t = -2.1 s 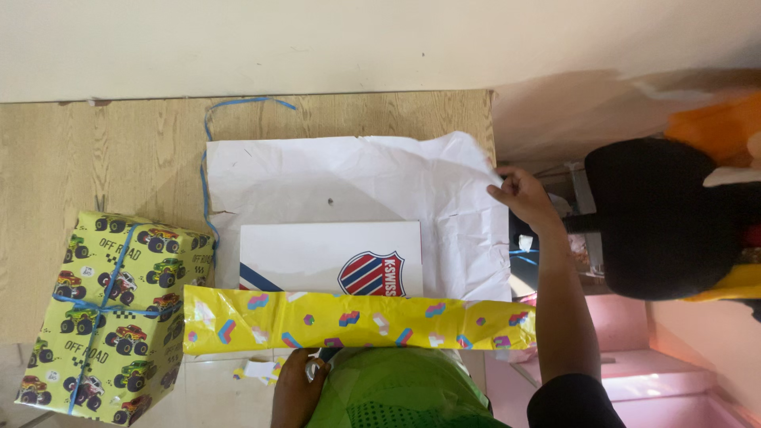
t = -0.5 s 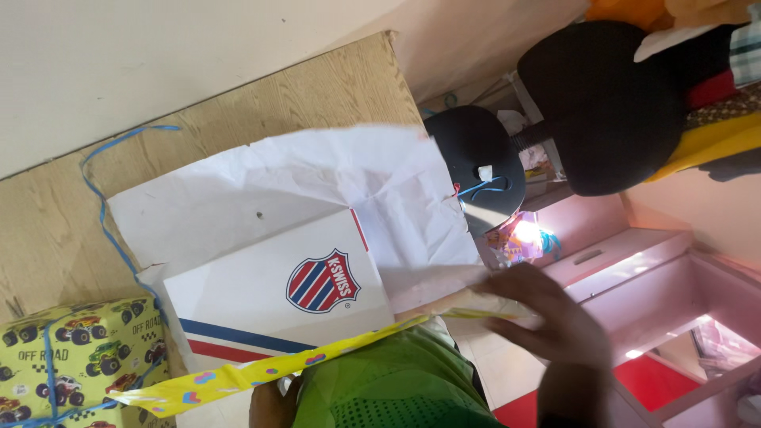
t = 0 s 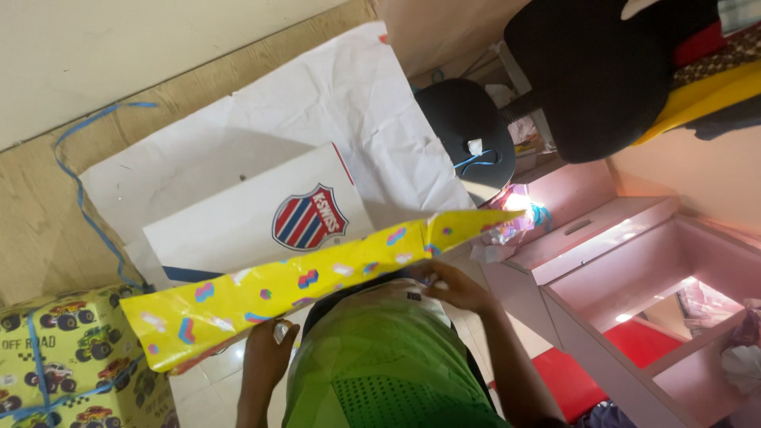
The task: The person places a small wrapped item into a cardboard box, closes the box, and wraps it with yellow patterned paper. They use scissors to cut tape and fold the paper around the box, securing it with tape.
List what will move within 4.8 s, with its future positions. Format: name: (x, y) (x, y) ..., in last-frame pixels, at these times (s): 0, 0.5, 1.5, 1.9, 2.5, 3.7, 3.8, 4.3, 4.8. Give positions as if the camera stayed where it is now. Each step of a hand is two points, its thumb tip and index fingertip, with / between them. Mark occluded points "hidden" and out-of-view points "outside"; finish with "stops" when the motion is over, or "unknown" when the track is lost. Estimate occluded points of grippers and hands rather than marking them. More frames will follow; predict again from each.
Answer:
yellow patterned wrapping paper with white back: (291, 220) (286, 192) (300, 201) (299, 210) (297, 204) (302, 195) stops
white K-Swiss shoebox: (262, 232) (235, 190) (210, 168) stops
gift in monster truck paper with blue ribbon: (65, 380) (65, 380) (65, 380) (65, 380) (65, 380) outside outside outside (63, 338)
small roll of clear tape: (282, 332) (267, 351) (223, 408) (206, 414) outside hidden hidden hidden (147, 399)
left hand: (295, 327)/(284, 323) (281, 280)/(268, 262) (236, 417)/(229, 381) (219, 416)/(210, 386) outside/(164, 421) outside outside outside (138, 399)/(134, 395)
right hand: (426, 293)/(419, 277) (375, 240)/(406, 198) (385, 313)/(362, 280) (337, 299)/(313, 278) (217, 281)/(188, 264) (7, 268)/(32, 206) outside outside/(7, 215) (84, 224)/(109, 212)

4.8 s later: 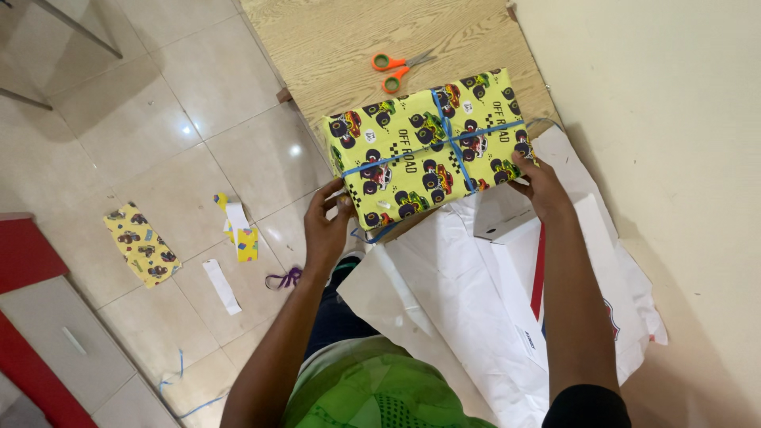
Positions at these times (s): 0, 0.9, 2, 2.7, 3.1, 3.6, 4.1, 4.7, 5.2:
yellow patterned wrapping paper with white back: (505, 291) (505, 291) (505, 291) (505, 291) (505, 291) (505, 291) (505, 291) (499, 299) (525, 316)
white K-Swiss shoebox: (577, 291) (577, 291) (577, 291) (640, 361) (671, 423) outside stops
gift in monster truck paper with blue ribbon: (430, 149) (439, 146) (543, 70) (577, 120) stops
orange-handled scissors: (398, 69) (412, 55) outside (598, 425) (600, 418) outside (500, 408) (488, 392) (570, 422)
small roll of clear tape: (342, 202) (334, 222) hidden (513, 225) (489, 246) (489, 262) (485, 322) (461, 306) (532, 286)
left hand: (349, 199)/(341, 183) (347, 231)/(331, 202) (481, 138)/(505, 119) (532, 223)/(538, 207) (502, 244)/(510, 228) (487, 272)/(505, 252) (459, 338)/(488, 324) (431, 340)/(467, 316) (484, 318)/(537, 294)
right hand: (516, 154)/(508, 156) (403, 82)/(418, 50) outside (596, 424)/(607, 419) (598, 412)/(615, 416) outside/(572, 420) (463, 409)/(484, 408) (466, 398)/(478, 394) (521, 418)/(545, 411)

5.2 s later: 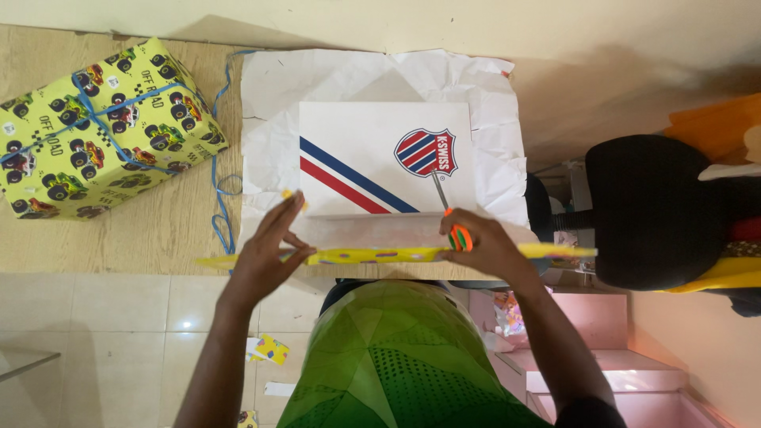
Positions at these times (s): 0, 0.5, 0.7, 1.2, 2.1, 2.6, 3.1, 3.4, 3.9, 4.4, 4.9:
yellow patterned wrapping paper with white back: (386, 196) (390, 170) (390, 164) (388, 164) (380, 175) stops
orange-handled scissors: (452, 220) (457, 120) (453, 122) (454, 124) (460, 179) (453, 196) (468, 178) (465, 182) (463, 175) (461, 167) (461, 167)
small roll of clear tape: (294, 199) (304, 107) (307, 112) (318, 117) (376, 157) (397, 178) (418, 213) (413, 216) stops
left hand: (311, 252)/(300, 198) (319, 163)/(311, 95) (317, 161)/(304, 92) (321, 147)/(305, 103) (386, 176)/(380, 145) (408, 196)/(388, 152) (428, 237)/(404, 186) (427, 237)/(409, 190) (422, 232)/(410, 195) (423, 235)/(398, 193) (426, 237)/(415, 205)
right hand: (439, 259)/(446, 234) (434, 169)/(448, 129) (429, 165)/(446, 131) (426, 168)/(441, 128) (477, 222)/(450, 182) (464, 230)/(441, 205) (443, 213)/(442, 183) (439, 219)/(435, 191) (450, 213)/(437, 197) (442, 205)/(435, 197) (442, 208)/(434, 196)

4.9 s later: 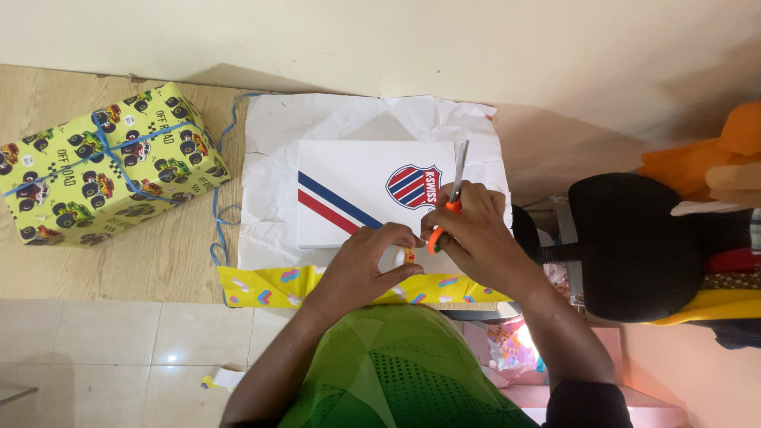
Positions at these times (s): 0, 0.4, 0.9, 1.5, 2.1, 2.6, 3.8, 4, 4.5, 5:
orange-handled scissors: (452, 206) (489, 196) (484, 244) (471, 259) (468, 256) (460, 254) (453, 240) (454, 211) (503, 190) (481, 215)
small roll of clear tape: (407, 256) (404, 255) (404, 250) (407, 253) (407, 255) (406, 256) (393, 254) (301, 221) (200, 257) (202, 253)
left hand: (421, 271)/(411, 241) (413, 269)/(404, 244) (412, 268)/(406, 236) (415, 271)/(416, 234) (416, 274)/(421, 227) (417, 276)/(420, 231) (403, 271)/(402, 217) (315, 231)/(287, 183) (215, 249)/(186, 225) (221, 247)/(187, 222)
right hand: (435, 243)/(428, 232) (476, 229)/(478, 179) (481, 273)/(474, 234) (491, 311)/(468, 259) (486, 307)/(460, 261) (480, 298)/(457, 258) (464, 277)/(452, 245) (462, 255)/(457, 210) (498, 209)/(509, 190) (477, 233)/(497, 215)

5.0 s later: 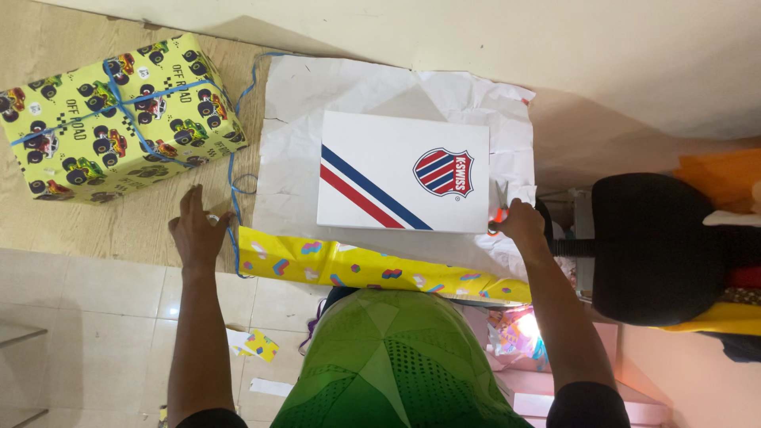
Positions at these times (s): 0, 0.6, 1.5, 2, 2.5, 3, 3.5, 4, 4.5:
yellow patterned wrapping paper with white back: (395, 193) (395, 193) (399, 193) (404, 183) (404, 180) stops
orange-handled scissors: (499, 212) (492, 219) (500, 208) (500, 208) (496, 198) (519, 186) (451, 134) (471, 151) (471, 151)
left hand: (231, 216)/(198, 187) (330, 234)/(320, 193) (385, 258)/(395, 219) (400, 203)/(410, 156) (400, 213)/(407, 168) (401, 214)/(407, 169) (396, 199)/(398, 154) (392, 181)/(394, 133) (393, 179)/(388, 129)
right hand: (490, 229)/(514, 213) (482, 228)/(494, 220) (461, 280)/(459, 259) (498, 193)/(495, 199) (483, 203)/(501, 213) (519, 165)/(537, 160) (441, 141)/(443, 124) (428, 187)/(429, 170) (421, 194)/(421, 179)

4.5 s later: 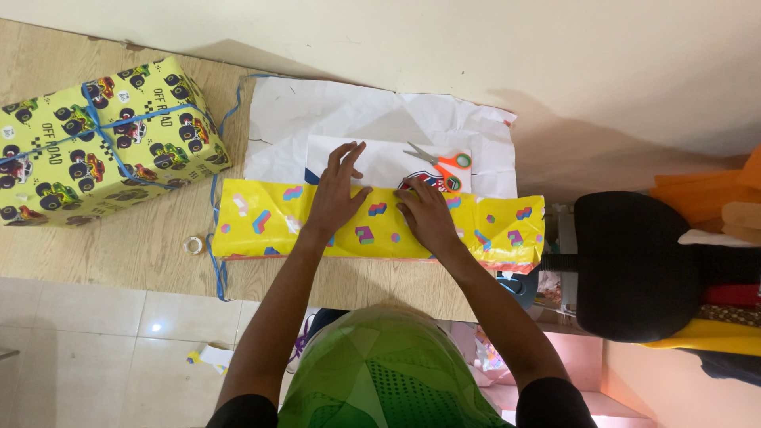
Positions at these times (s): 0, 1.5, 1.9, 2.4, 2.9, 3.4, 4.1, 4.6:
yellow patterned wrapping paper with white back: (380, 190) (382, 189) (380, 189) (377, 193) (381, 195) (379, 206) (379, 205) (380, 197)
left hand: (369, 193)/(362, 145) (385, 195)/(375, 148) (366, 135)/(365, 89) (367, 105)/(387, 82) (376, 118)/(382, 86) (377, 125)/(384, 92) (382, 107)/(409, 61) (386, 105)/(415, 54)
right hand: (399, 207)/(398, 193) (402, 201)/(396, 187) (403, 201)/(397, 187) (402, 208)/(398, 191) (404, 207)/(401, 190) (403, 226)/(400, 209) (402, 221)/(395, 204) (402, 209)/(394, 190)

